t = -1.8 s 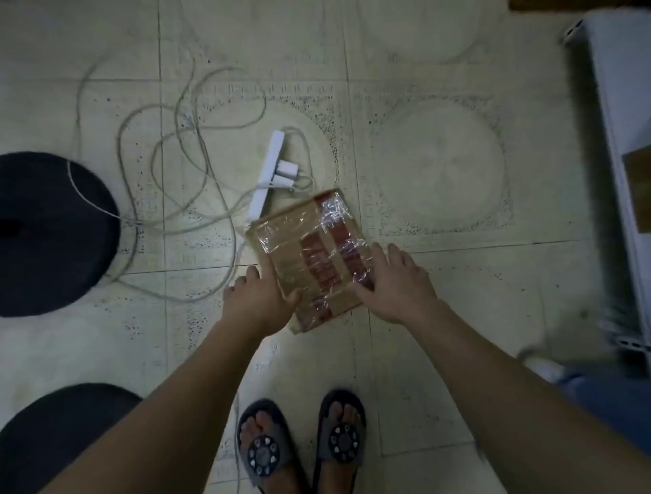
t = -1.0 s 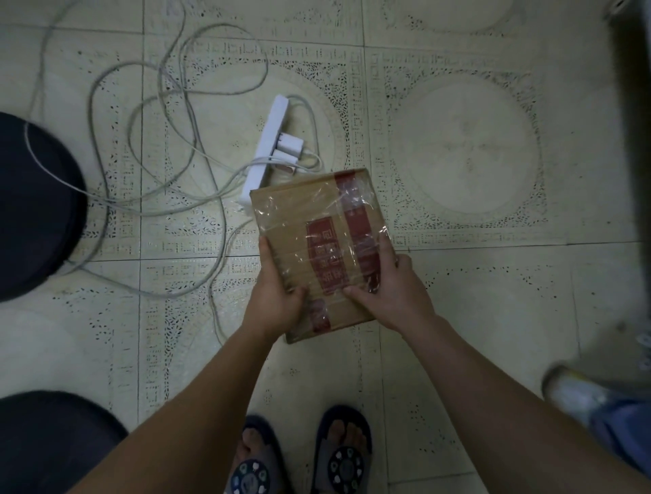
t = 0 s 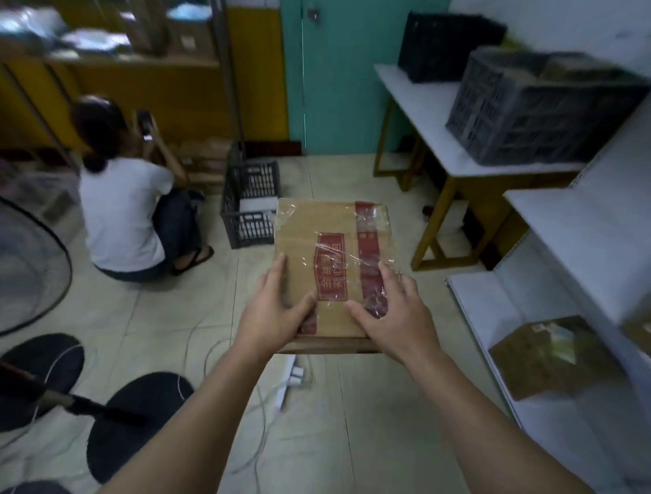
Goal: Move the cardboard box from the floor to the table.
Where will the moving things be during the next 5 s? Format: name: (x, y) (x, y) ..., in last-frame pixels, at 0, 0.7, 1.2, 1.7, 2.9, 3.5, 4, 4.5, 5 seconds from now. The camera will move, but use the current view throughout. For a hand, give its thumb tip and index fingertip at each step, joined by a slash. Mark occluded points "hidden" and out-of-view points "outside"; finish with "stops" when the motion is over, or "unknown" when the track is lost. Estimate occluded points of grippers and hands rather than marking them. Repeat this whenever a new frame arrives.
cardboard box with red tape: (332, 273) (379, 143) (359, 69) (386, 55) (375, 17) (387, 20) (407, 28) (428, 37) (444, 64)
left hand: (317, 294)/(279, 251) (356, 160)/(298, 103) (344, 82)/(302, 38) (374, 65)/(345, 33) (368, 23)/(350, 6) (381, 22)/(368, 10) (398, 31)/(393, 21) (417, 39)/(423, 33) (432, 64)/(443, 60)
right hand: (347, 302)/(384, 260) (407, 169)/(456, 114) (375, 86)/(421, 54) (396, 68)/(430, 45) (382, 20)/(402, 11) (392, 24)/(408, 16) (413, 33)/(430, 25) (426, 42)/(448, 38) (437, 66)/(458, 70)

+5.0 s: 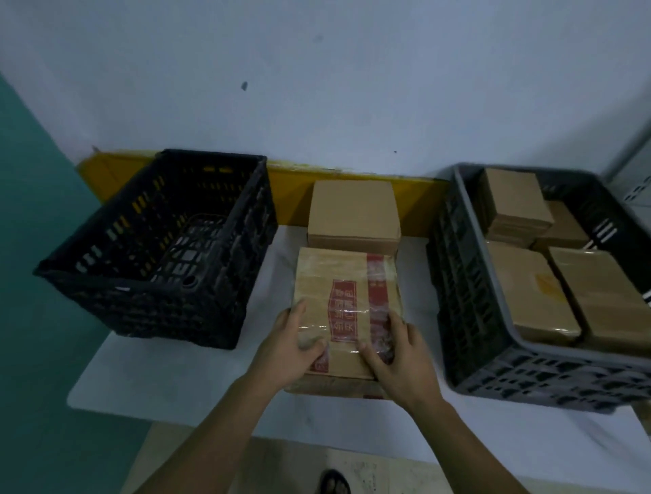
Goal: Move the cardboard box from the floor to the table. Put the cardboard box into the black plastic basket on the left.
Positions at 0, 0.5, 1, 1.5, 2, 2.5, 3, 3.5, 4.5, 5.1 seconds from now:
cardboard box with red tape: (346, 318) (342, 320) (338, 319) (328, 306) (337, 308) (350, 313) (353, 323) (356, 324) (288, 216) (151, 128)
left hand: (325, 340)/(305, 300) (320, 344)/(311, 309) (315, 341)/(312, 303) (341, 299)/(330, 294) (312, 318)/(321, 309) (326, 304)/(317, 292) (333, 332)/(333, 299) (324, 356)/(331, 311) (252, 273)/(227, 198) (120, 164)/(92, 113)
right hand: (363, 345)/(389, 310) (357, 346)/(386, 318) (363, 335)/(387, 319) (355, 334)/(353, 310) (342, 334)/(368, 310) (341, 329)/(360, 310) (356, 354)/(389, 332) (361, 354)/(396, 321) (300, 274)/(365, 216) (153, 173)/(205, 129)

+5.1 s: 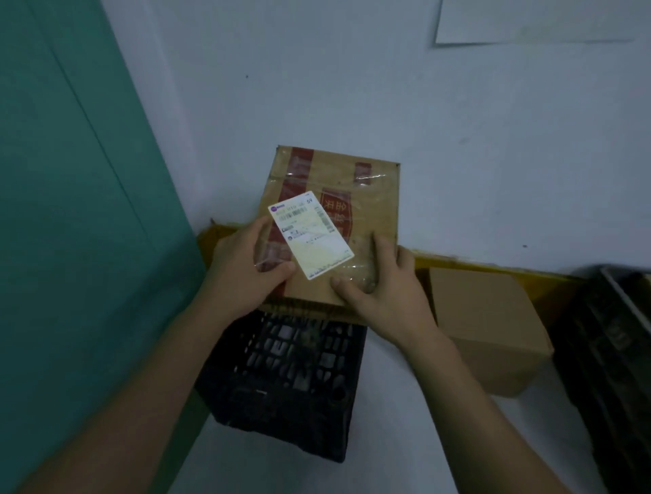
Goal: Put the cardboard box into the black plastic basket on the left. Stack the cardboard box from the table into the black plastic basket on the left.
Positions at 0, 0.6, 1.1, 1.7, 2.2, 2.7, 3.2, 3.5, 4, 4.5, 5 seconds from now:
cardboard box with red tape: (328, 232) (310, 275) (307, 288) (304, 294) (301, 306) stops
large plain cardboard box with white label: (486, 328) (486, 328) (486, 328) (486, 328) (486, 328) (486, 328) (483, 343) (483, 348) (472, 343) (462, 346) (461, 335)
left hand: (295, 267)/(276, 216) (293, 304)/(276, 269) (292, 323)/(282, 296) (291, 324)/(279, 293) (333, 284)/(323, 258) (442, 321)/(426, 288) (455, 343)/(430, 320) (454, 361)/(426, 331) (471, 343)/(428, 312) (435, 353)/(409, 323) (467, 337)/(427, 324)
right hand: (333, 281)/(375, 233) (299, 310)/(335, 276) (294, 328)/(334, 296) (293, 328)/(330, 301) (345, 285)/(369, 266) (483, 338)/(508, 327) (520, 365)/(542, 364) (535, 375)/(547, 362) (489, 362)/(493, 349) (481, 370)/(505, 347) (494, 366)/(505, 338)

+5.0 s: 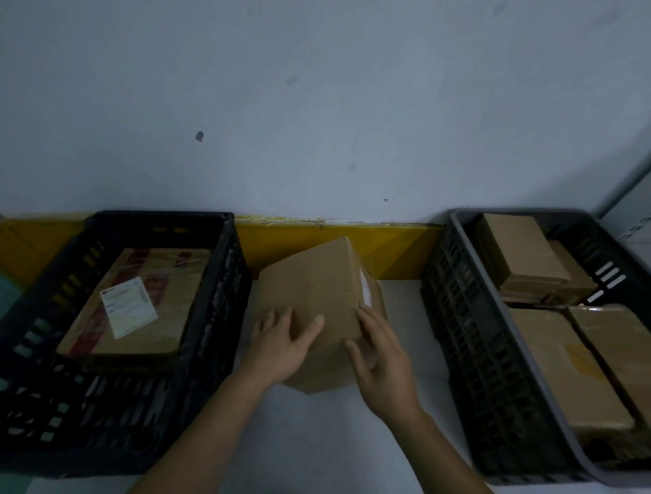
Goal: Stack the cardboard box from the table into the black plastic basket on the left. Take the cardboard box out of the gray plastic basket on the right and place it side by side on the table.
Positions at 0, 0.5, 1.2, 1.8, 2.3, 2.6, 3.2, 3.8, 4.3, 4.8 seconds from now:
large plain cardboard box with white label: (318, 314) (330, 316) (334, 299) (243, 190) (136, 218) (149, 242) (152, 248) (141, 233) stops
left hand: (321, 317)/(292, 304) (291, 325)/(278, 294) (307, 318)/(282, 282) (167, 203)/(103, 157) (24, 222)/outside (59, 241)/(34, 211) (59, 242)/(45, 215) (128, 239)/(111, 199) (349, 300)/(330, 246) (552, 368)/(525, 309)
right hand: (348, 344)/(359, 309) (347, 342)/(368, 321) (353, 337)/(381, 297) (261, 249)/(304, 180) (118, 258)/(146, 195) (136, 279)/(155, 221) (139, 284)/(161, 229) (151, 274)/(201, 233) (384, 353)/(424, 304) (605, 412)/(632, 381)

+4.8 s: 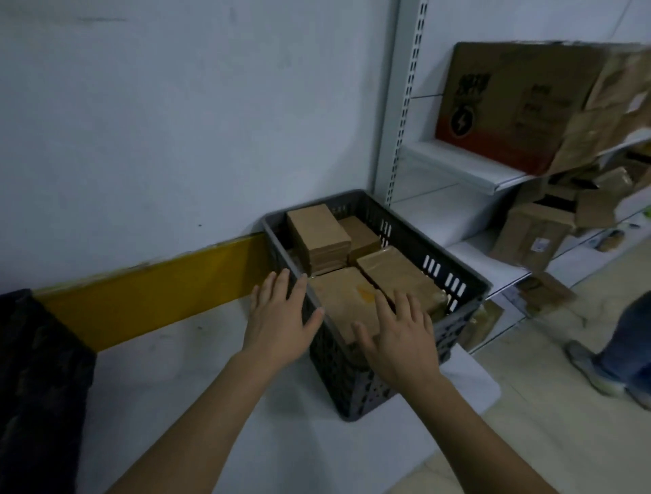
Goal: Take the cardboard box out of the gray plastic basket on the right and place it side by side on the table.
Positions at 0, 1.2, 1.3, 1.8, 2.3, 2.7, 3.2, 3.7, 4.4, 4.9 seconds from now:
flat cardboard box with orange tape patch: (348, 300) (359, 319) (362, 318) (362, 285) (372, 251) (344, 232) (317, 250) (205, 300) (131, 361) (133, 358)
narrow cardboard box wrapped in clear tape: (402, 280) (402, 280) (402, 280) (402, 280) (402, 280) (402, 280) (398, 282) (330, 231) (196, 319) (185, 325)
left hand: (322, 305)/(303, 271) (341, 288)/(308, 277) (341, 288)/(317, 286) (334, 249)/(325, 250) (361, 236)/(327, 215) (333, 222)/(297, 211) (290, 240)/(278, 242) (159, 292)/(158, 295) (90, 346)/(95, 353) (109, 350)/(83, 348)
right hand: (357, 319)/(378, 292) (350, 309)/(333, 282) (350, 299)/(337, 279) (365, 224)/(363, 230) (380, 211)/(379, 203) (391, 242)/(390, 234) (384, 300)/(388, 261) (324, 260)/(332, 208) (172, 342)/(196, 300) (159, 352)/(187, 316)

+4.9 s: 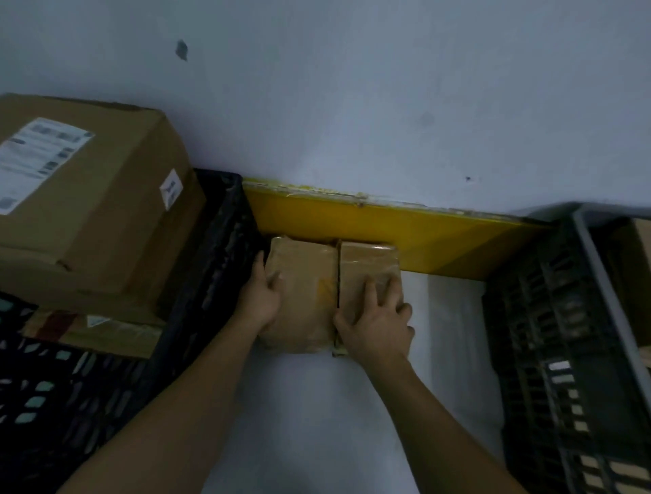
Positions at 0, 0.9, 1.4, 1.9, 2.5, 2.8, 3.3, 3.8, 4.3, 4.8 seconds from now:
small plain cardboard box: (636, 280) (636, 280) (636, 280) (636, 280) outside outside outside outside outside (377, 340)
left hand: (284, 273)/(262, 253) (312, 282)/(293, 255) (449, 277)/(423, 230) (642, 325)/(595, 262) outside outside outside outside outside (517, 425)/(365, 316)
right hand: (331, 314)/(372, 280) (339, 298)/(378, 267) (529, 339)/(570, 298) outside outside outside outside outside outside (637, 476)/outside

